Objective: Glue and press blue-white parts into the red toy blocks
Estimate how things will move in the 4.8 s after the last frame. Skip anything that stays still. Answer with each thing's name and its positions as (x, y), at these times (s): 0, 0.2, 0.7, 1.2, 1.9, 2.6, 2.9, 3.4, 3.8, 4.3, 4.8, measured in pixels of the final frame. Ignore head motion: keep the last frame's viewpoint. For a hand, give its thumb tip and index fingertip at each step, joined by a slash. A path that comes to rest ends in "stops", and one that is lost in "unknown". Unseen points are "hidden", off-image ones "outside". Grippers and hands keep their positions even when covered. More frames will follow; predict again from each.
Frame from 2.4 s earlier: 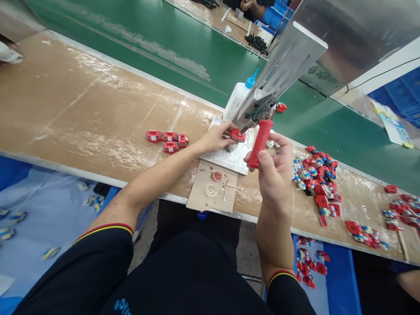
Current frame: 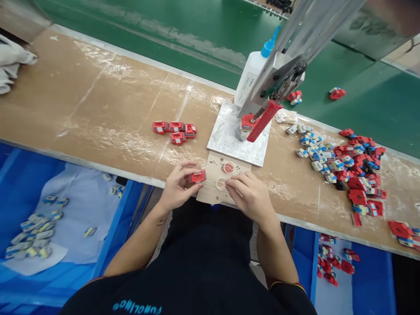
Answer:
red toy block: (196, 177) (197, 176) (205, 194) (210, 198) (207, 199) (206, 198) (200, 188) (205, 190) stops
thin glue applicator stick: (224, 180) (226, 183) (231, 194) (217, 196) (219, 198) (220, 196) (223, 183) (215, 190) (209, 191) (210, 194) (213, 196)
left hand: (201, 183)/(200, 174) (204, 185)/(200, 172) (216, 208)/(210, 190) (221, 213)/(216, 194) (218, 208)/(214, 194) (216, 206)/(213, 193) (209, 198)/(206, 183) (212, 202)/(210, 183) (213, 203)/(212, 185) stops
right hand: (226, 184)/(223, 186) (218, 183)/(215, 187) (241, 193)/(243, 195) (229, 196)/(228, 199) (231, 197)/(229, 203) (233, 197)/(231, 203) (230, 181)/(227, 186) (228, 190)/(224, 193) (221, 190)/(214, 194) (220, 196)/(213, 198) (220, 196)/(218, 202)

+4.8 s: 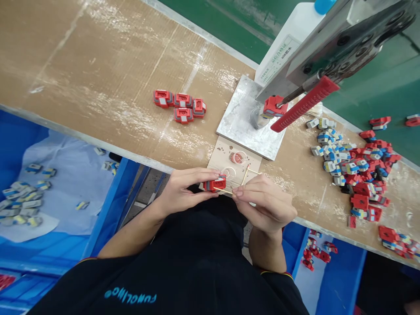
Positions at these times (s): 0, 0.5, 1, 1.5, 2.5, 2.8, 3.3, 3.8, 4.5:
red toy block: (215, 184) (212, 183) (213, 184) (210, 182) (210, 180) (210, 180) (208, 179) (191, 169) (236, 193)
thin glue applicator stick: (225, 191) (227, 189) (227, 192) (245, 184) (229, 186) (226, 186) (245, 181) (254, 172) (254, 172)
left hand: (219, 194)/(224, 177) (216, 191)/(223, 177) (214, 190)/(222, 180) (215, 191)/(219, 177) (215, 186)/(220, 177) (214, 186)/(219, 178) (212, 185)/(217, 176) (196, 178)/(194, 165) (239, 208)/(244, 184)
right hand: (234, 192)/(232, 199) (236, 191)/(234, 198) (236, 190)/(235, 200) (253, 185)/(255, 190) (237, 188)/(238, 194) (234, 188)/(234, 194) (251, 183)/(252, 186) (300, 168)/(299, 162) (273, 223)/(292, 212)

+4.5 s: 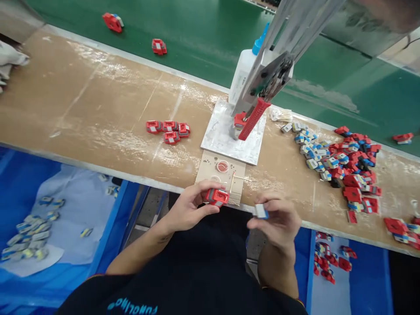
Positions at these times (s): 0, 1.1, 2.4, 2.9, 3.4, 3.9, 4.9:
red press lever handle: (253, 119) (253, 119) (295, 103) outside outside outside outside
red toy block: (240, 120) (240, 120) (240, 120) (240, 120) (261, 140) (309, 92) hidden
red toy block: (216, 197) (218, 198) (214, 132) (233, 125) (252, 140) (216, 104) (244, 122)
blue-white toy part: (261, 211) (220, 211) (213, 143) (230, 135) (243, 150) (218, 115) hidden
left hand: (220, 210)/(222, 188) (223, 221)/(223, 203) (210, 148)/(218, 132) (228, 139)/(241, 126) (241, 155)/(256, 143) (216, 119)/(213, 101) (240, 129)/(240, 118)
right hand: (251, 220)/(265, 207) (223, 218)/(216, 222) (302, 169)/(273, 119) (276, 113)/(285, 96) (253, 146)/(257, 130) (298, 90)/(307, 88) (308, 10)/outside

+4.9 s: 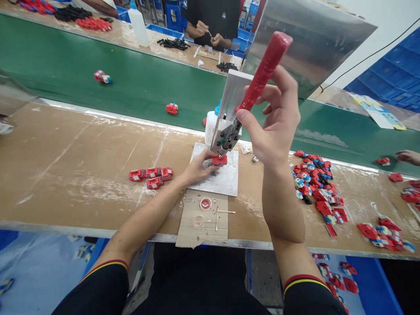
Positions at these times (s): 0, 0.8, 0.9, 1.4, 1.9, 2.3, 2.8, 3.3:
red press lever handle: (264, 73) (229, 181) (227, 183) (221, 181) (222, 177) (220, 173) (221, 165) (221, 165)
red toy block: (219, 160) (218, 161) (218, 162) (219, 161) (219, 161) (217, 164) (210, 163) (213, 163)
red toy block: (205, 122) (205, 122) (205, 122) (205, 122) (205, 122) (205, 122) (205, 122) (253, 124)
right hand: (235, 110)/(260, 61) (229, 158)/(215, 161) (229, 164)/(214, 166) (228, 164)/(214, 166) (231, 171)/(222, 167) (210, 185)/(210, 176) (235, 133)/(237, 135) (238, 129)/(242, 124)

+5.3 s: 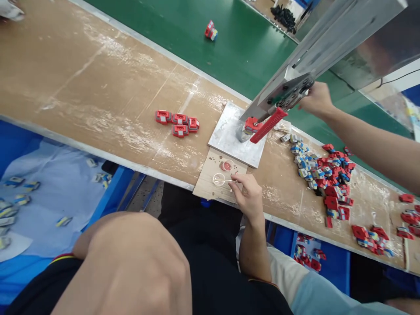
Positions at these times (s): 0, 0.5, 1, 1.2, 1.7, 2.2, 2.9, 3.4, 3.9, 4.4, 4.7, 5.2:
red toy block: hidden hidden hidden (183, 163) (194, 171) (208, 182) (207, 184) (205, 183) (198, 176) (202, 182) (210, 193) (226, 193)
thin glue applicator stick: (229, 180) hidden hidden hidden (219, 181) (225, 185) (218, 184) (221, 185) (220, 179) (219, 180) hidden hidden
small clear glue cap: (219, 179) (219, 179) (219, 179) (219, 179) (219, 179) (219, 179) (219, 179) (219, 179) (219, 179) (219, 179) (219, 179) (232, 177)
right hand: (231, 182)/(228, 178) (215, 182)/(203, 182) (220, 180)/(212, 180) (222, 180)/(215, 182) (225, 181)/(220, 183) (234, 184)/(237, 189) (227, 183)/(228, 187) (226, 185)/(226, 189) (263, 159)/(256, 163) (224, 177)/(220, 181) (223, 179)/(221, 183) (238, 176)/(234, 179)

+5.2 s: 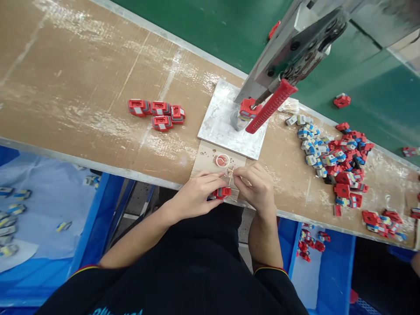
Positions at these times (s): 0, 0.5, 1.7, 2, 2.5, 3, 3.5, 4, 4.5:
red toy block: (222, 192) (217, 190) (216, 195) (215, 194) (215, 194) (190, 169) (187, 167) (178, 151) (200, 125)
thin glue applicator stick: hidden hidden (232, 202) (236, 202) (243, 200) (249, 175) stops
left hand: (220, 197)/(229, 192) (217, 195)/(224, 187) (220, 202)/(225, 191) (220, 200)/(224, 191) (218, 197)/(225, 190) (195, 175)/(194, 166) (192, 173)/(190, 163) (186, 159)/(177, 145) (206, 137)/(201, 118)
right hand: (235, 173)/(230, 177) (237, 173)/(234, 179) (238, 201)/(242, 213) (242, 200)/(245, 212) (241, 198)/(244, 209) (244, 178)/(243, 183) (244, 180)/(245, 170) (238, 146)/(237, 144) unknown

